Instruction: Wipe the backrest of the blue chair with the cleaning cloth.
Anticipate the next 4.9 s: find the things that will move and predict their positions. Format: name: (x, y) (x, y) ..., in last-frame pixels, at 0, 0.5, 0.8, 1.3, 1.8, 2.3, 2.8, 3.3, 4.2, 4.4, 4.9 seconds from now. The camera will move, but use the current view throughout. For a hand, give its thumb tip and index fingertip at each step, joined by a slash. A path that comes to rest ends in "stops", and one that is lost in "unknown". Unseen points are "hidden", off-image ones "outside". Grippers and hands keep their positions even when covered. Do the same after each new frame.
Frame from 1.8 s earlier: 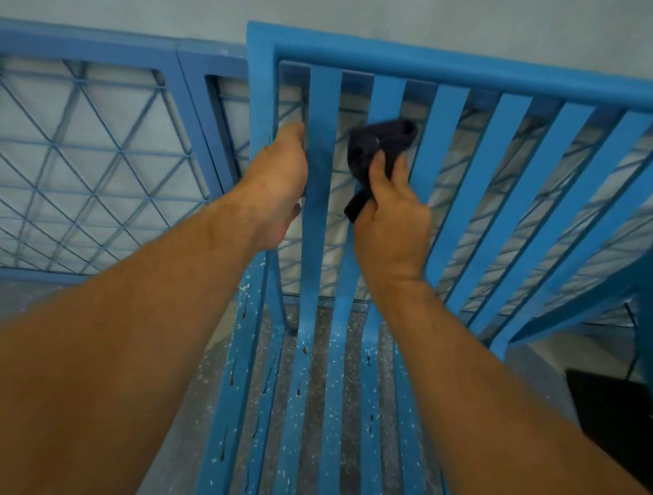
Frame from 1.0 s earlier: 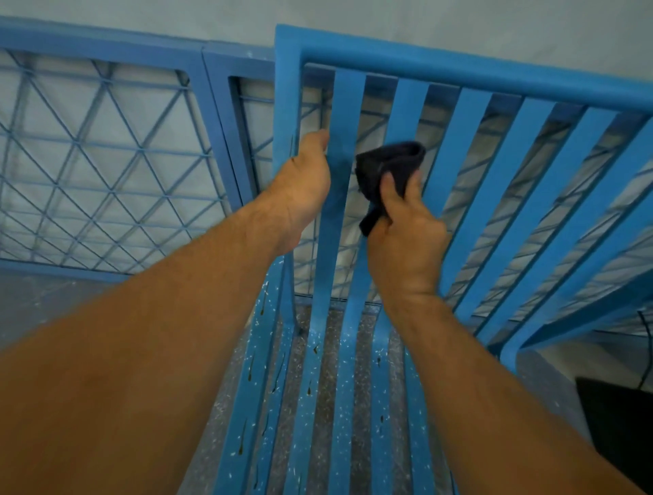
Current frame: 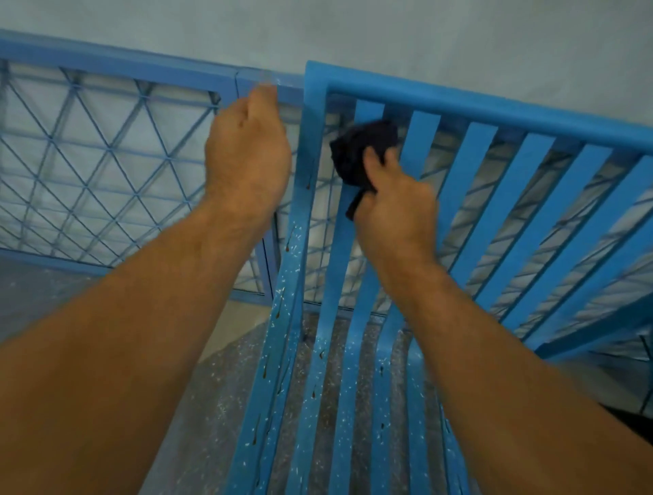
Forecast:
dark cleaning cloth: (360, 153) (336, 279) (329, 299) (333, 319) (385, 363) (410, 401) (405, 160) (312, 139) (286, 208) (286, 181) (300, 206)
left hand: (265, 82)/(289, 116) (269, 224)/(291, 243) (266, 240)/(296, 268) (264, 247)/(292, 270) (288, 248)/(298, 243) (269, 253)/(282, 266) (240, 229)/(245, 224) (219, 228)/(234, 220) (300, 311)/(289, 307) (291, 308)/(285, 306) (283, 200)/(298, 186)
right hand: (375, 189)/(370, 139) (338, 306)/(332, 288) (343, 319)/(337, 288) (351, 327)/(337, 303) (411, 321)/(372, 327) (403, 369)/(390, 369) (414, 137)/(400, 132) (315, 175)/(298, 139) (272, 222)/(302, 209) (254, 205)/(295, 205) (288, 163)/(285, 165)

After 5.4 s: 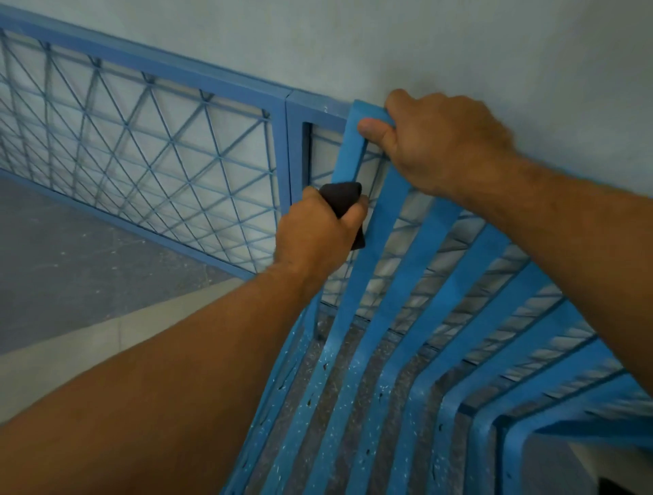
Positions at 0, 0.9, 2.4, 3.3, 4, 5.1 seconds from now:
dark cleaning cloth: (343, 206) (339, 224) (319, 270) (309, 307) (304, 313) (282, 374)
left hand: (363, 193)/(326, 198) (363, 212)/(341, 213) (334, 274)/(302, 269) (330, 293)/(327, 304) (318, 316)/(300, 308) (300, 357)/(288, 362)
right hand: (365, 116)/(402, 113) (362, 113)/(405, 116) (357, 134)/(376, 121) (313, 199)/(323, 210) (310, 208)/(322, 219) (297, 269)/(294, 295)

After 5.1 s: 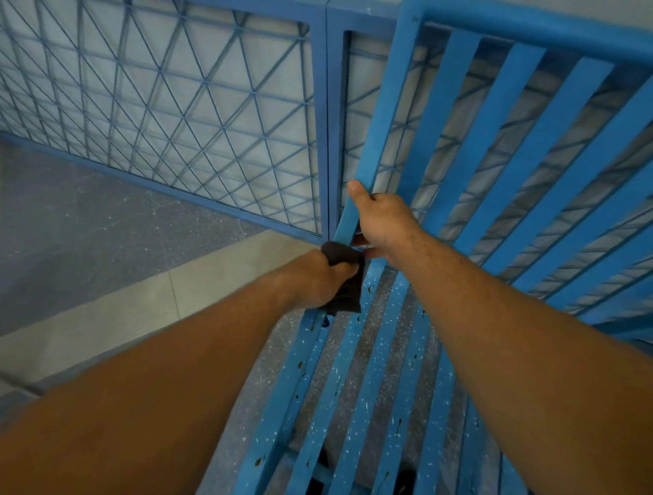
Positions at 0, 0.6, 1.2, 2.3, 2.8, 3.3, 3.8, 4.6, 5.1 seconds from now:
dark cleaning cloth: (343, 277) (342, 275) (335, 303) (312, 366) (311, 356) (303, 383) (293, 413) (286, 441) (254, 476)
left hand: (358, 259)/(346, 268) (337, 290)/(325, 274) (348, 292)/(338, 295) (320, 351)/(325, 359) (323, 336)/(320, 338) (315, 368)/(312, 383) (300, 408)/(280, 408) (304, 471)/(255, 388) (248, 429)/(263, 414)
right hand: (350, 179)/(346, 209) (340, 215)/(334, 236) (342, 213)/(336, 235) (317, 290)/(314, 298) (315, 293)/(315, 298) (316, 298)/(318, 303) (317, 294)/(313, 307) (331, 422)/(306, 427) (268, 465)/(273, 464)

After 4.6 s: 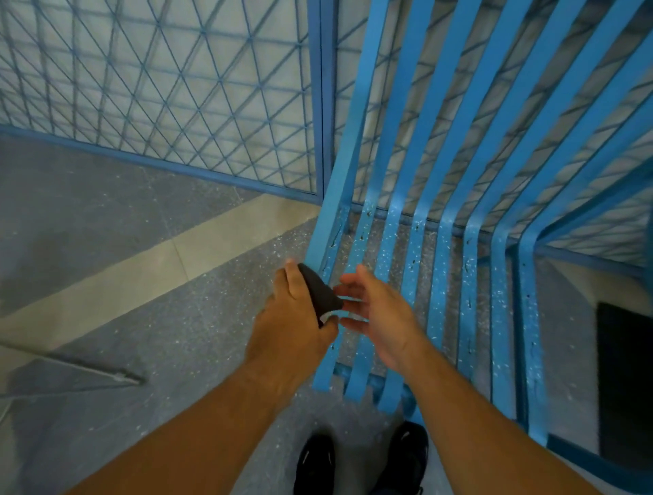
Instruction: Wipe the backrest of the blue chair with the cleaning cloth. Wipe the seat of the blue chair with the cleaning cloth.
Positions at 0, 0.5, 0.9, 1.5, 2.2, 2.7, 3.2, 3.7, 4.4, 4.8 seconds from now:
dark cleaning cloth: (320, 292) (299, 314) (300, 315) (472, 377) (545, 427) (533, 395) (530, 386) (526, 387) (528, 369) (524, 371)
left hand: (337, 314)/(291, 254) (290, 284)/(299, 275) (287, 289)/(283, 291) (469, 343)/(465, 311) (583, 401)/(584, 378) (485, 333)/(477, 315) (460, 325)/(444, 301) (458, 316)/(438, 290) (457, 311)/(438, 287) (461, 318)/(437, 287)
right hand: (356, 267)/(335, 283) (311, 299)/(315, 300) (317, 296)/(320, 294) (490, 381)/(500, 379) (543, 452)/(557, 430) (518, 402)/(546, 398) (507, 391)/(551, 372) (511, 368)/(542, 376) (510, 357)/(540, 364) (521, 353)/(532, 375)

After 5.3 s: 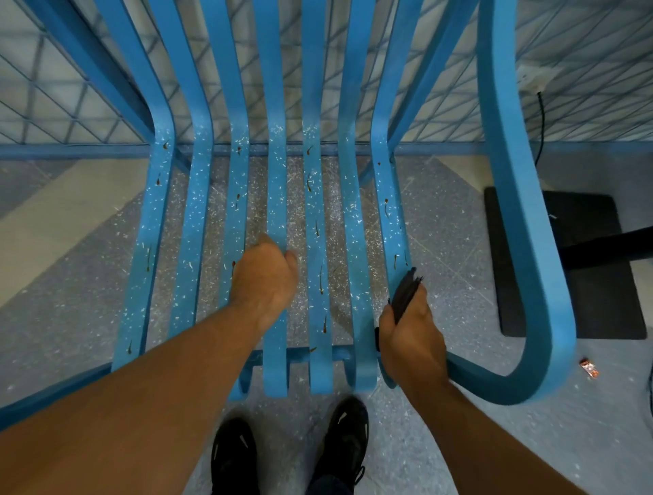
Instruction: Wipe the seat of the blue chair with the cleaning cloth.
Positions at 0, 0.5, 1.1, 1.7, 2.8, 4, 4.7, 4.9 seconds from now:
dark cleaning cloth: (402, 298) (394, 254) (386, 233) (383, 229) (387, 200) (400, 59) (377, 143) (379, 162)
left hand: (291, 245)/(277, 252) (289, 247)/(279, 259) (282, 244)/(280, 252) (280, 223)/(280, 214) (286, 214)/(269, 201) (286, 195)/(283, 192) stops
right hand: (387, 303)/(412, 288) (377, 262)/(411, 238) (376, 219)/(398, 230) (374, 208)/(392, 226) (369, 203)/(403, 191) (387, 57)/(428, 42) (372, 165)/(384, 132) (376, 184)/(384, 152)

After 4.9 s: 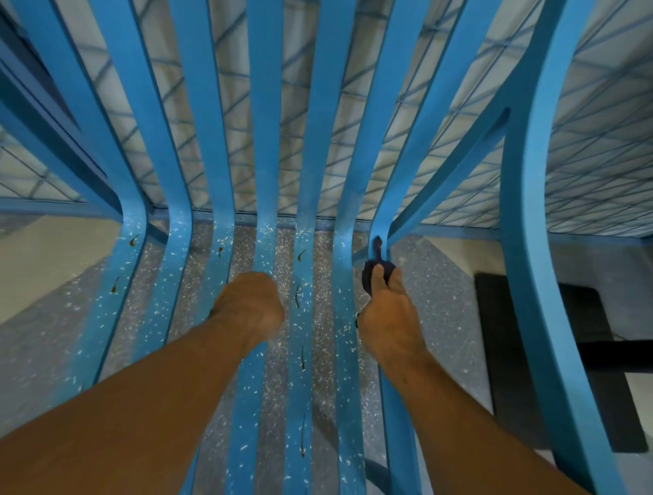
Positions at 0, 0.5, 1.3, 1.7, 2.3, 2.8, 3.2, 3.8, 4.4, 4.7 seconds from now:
dark cleaning cloth: (377, 274) (375, 284) (382, 368) (390, 395) (393, 389) outside outside outside (349, 489) (346, 483)
left hand: (269, 308)/(266, 307) (270, 310)/(265, 309) (257, 321)/(259, 322) (258, 318)/(255, 320) (268, 306)/(254, 299) (265, 426)/(242, 376) outside/(219, 428) (252, 474)/(231, 416) (260, 448)/(237, 408) (262, 420)/(239, 391)
right hand: (373, 299)/(382, 262) (363, 304)/(377, 265) (351, 386)/(397, 335) (372, 386)/(390, 372) (376, 403)/(401, 364) outside outside outside/(401, 494) outside/(369, 471) (328, 492)/(377, 449)

